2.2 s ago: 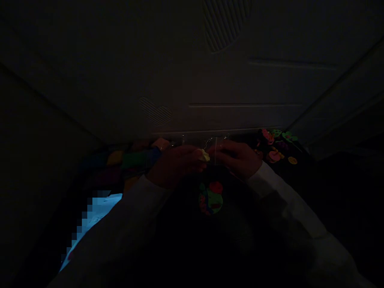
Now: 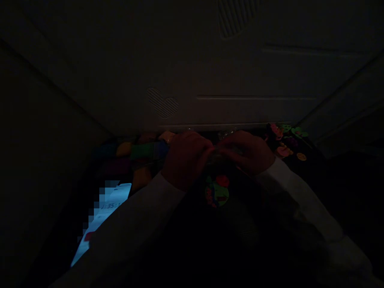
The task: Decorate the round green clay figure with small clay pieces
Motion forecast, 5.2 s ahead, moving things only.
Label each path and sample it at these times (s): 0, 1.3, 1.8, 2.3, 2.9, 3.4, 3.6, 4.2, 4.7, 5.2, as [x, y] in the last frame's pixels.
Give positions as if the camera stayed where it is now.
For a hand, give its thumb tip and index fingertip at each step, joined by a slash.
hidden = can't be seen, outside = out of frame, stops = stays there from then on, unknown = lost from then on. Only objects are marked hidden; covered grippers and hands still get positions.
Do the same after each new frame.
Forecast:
small clear zip bag: [217, 155] [225, 146] [223, 146] [223, 146] [224, 143] [224, 138] stops
bag of white clay: hidden [170, 176] [170, 176] [177, 176] [207, 153] [210, 147] [211, 147] [211, 153] stops
left hand: [213, 150]/[211, 150] [183, 135]/[177, 129] unknown
right hand: [222, 152]/[220, 147] [234, 139]/[231, 138] [231, 142]/[230, 138] [233, 140]/[231, 138] [216, 164]/[208, 146] [216, 158]/[214, 158] [217, 156]/[216, 157] [218, 158]/[218, 159] [217, 159]/[216, 161] [217, 160]/[215, 161]

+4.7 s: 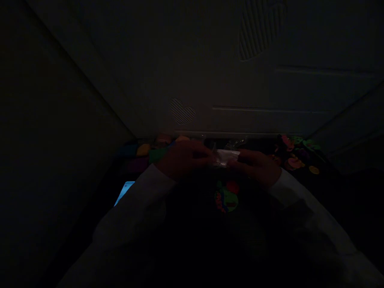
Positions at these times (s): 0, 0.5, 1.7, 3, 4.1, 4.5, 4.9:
bag of white clay: [226, 158] [226, 158] [226, 155] [224, 160] [227, 167] stops
left hand: [214, 161]/[215, 162] [215, 158]/[214, 142] [220, 163]/[219, 161] [204, 149]/[202, 139] [214, 145]/[212, 142] [209, 157]/[211, 138] [209, 266]/[209, 241]
right hand: [230, 164]/[229, 166] [231, 165]/[228, 166] [230, 162]/[233, 165] [229, 164]/[229, 164] [327, 181]/[316, 166] [307, 212]/[295, 196] [248, 259]/[239, 242]

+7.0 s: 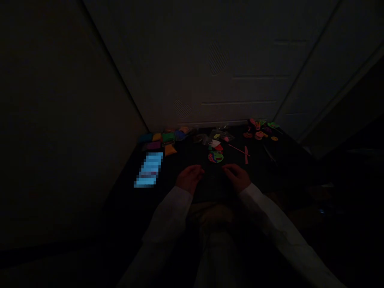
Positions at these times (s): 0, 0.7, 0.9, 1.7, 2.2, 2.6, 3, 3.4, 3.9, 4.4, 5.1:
small white clay piece: hidden [200, 169] [199, 169] [197, 168] [201, 169] [202, 170] [203, 172] [206, 172] [206, 171] [206, 173] [210, 173]
left hand: [199, 167]/[198, 167] [198, 167]/[199, 166] [194, 166]/[198, 166] [198, 167]/[197, 165] [199, 168]/[199, 167] [202, 170]/[199, 166] [203, 169]/[202, 165] [206, 171]/[204, 165] [206, 173]/[202, 164] [204, 171]/[202, 166] [195, 168]/[196, 167]
right hand: [225, 170]/[223, 168] [225, 170]/[223, 168] [225, 170]/[223, 169] [226, 169]/[222, 168] [226, 170]/[223, 168] [213, 173]/[210, 171] [208, 176]/[207, 170] [208, 176]/[207, 173] [208, 175]/[208, 174] [207, 175]/[208, 173] [212, 183]/[209, 174]

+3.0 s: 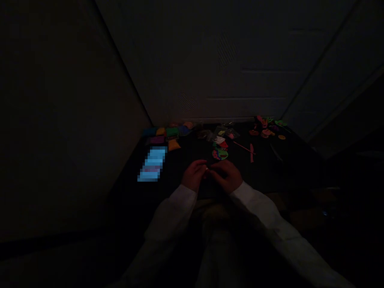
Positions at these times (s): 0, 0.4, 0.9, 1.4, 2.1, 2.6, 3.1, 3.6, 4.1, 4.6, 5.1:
left hand: [207, 166]/[206, 162] [210, 168]/[208, 162] [210, 169]/[206, 160] [208, 168]/[206, 163] [199, 164]/[200, 163] stops
right hand: [212, 173]/[211, 167] [212, 173]/[211, 170] [212, 172]/[212, 170] [211, 172]/[212, 170] [216, 180]/[213, 171] [215, 193]/[210, 176] [214, 192]/[209, 175] [216, 177]/[215, 170] [215, 176]/[217, 174] [211, 189]/[212, 171] [208, 191]/[210, 172]

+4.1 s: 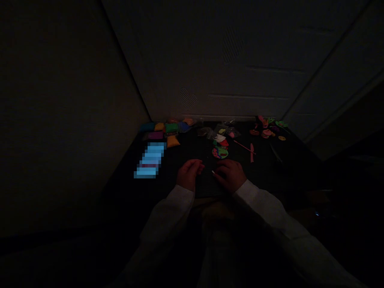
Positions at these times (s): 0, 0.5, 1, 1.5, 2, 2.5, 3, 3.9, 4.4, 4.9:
right hand: [215, 175]/[216, 173] [211, 188]/[212, 170] [208, 190]/[210, 170] [209, 193]/[209, 172] [210, 190]/[211, 171] [211, 190]/[211, 171] [213, 181]/[212, 169] [215, 180]/[217, 167] [209, 189]/[213, 170] [208, 187]/[213, 170]

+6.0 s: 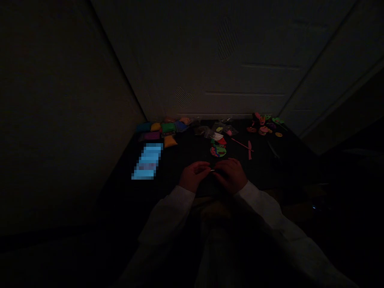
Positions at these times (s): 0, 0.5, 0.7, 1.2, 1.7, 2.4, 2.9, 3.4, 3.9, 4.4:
small white clay piece: [212, 170] [214, 172] [213, 171] [192, 168] stops
left hand: [211, 170]/[210, 164] [213, 174]/[212, 166] [212, 172]/[211, 166] [193, 169]/[193, 163] stops
right hand: [216, 174]/[214, 169] [217, 174]/[215, 172] [219, 173]/[218, 170] [227, 166]/[226, 164] [224, 168]/[225, 166] [242, 165]/[238, 159] [272, 164]/[266, 165] [279, 165]/[277, 165] [280, 166]/[279, 165] [276, 167]/[273, 165]

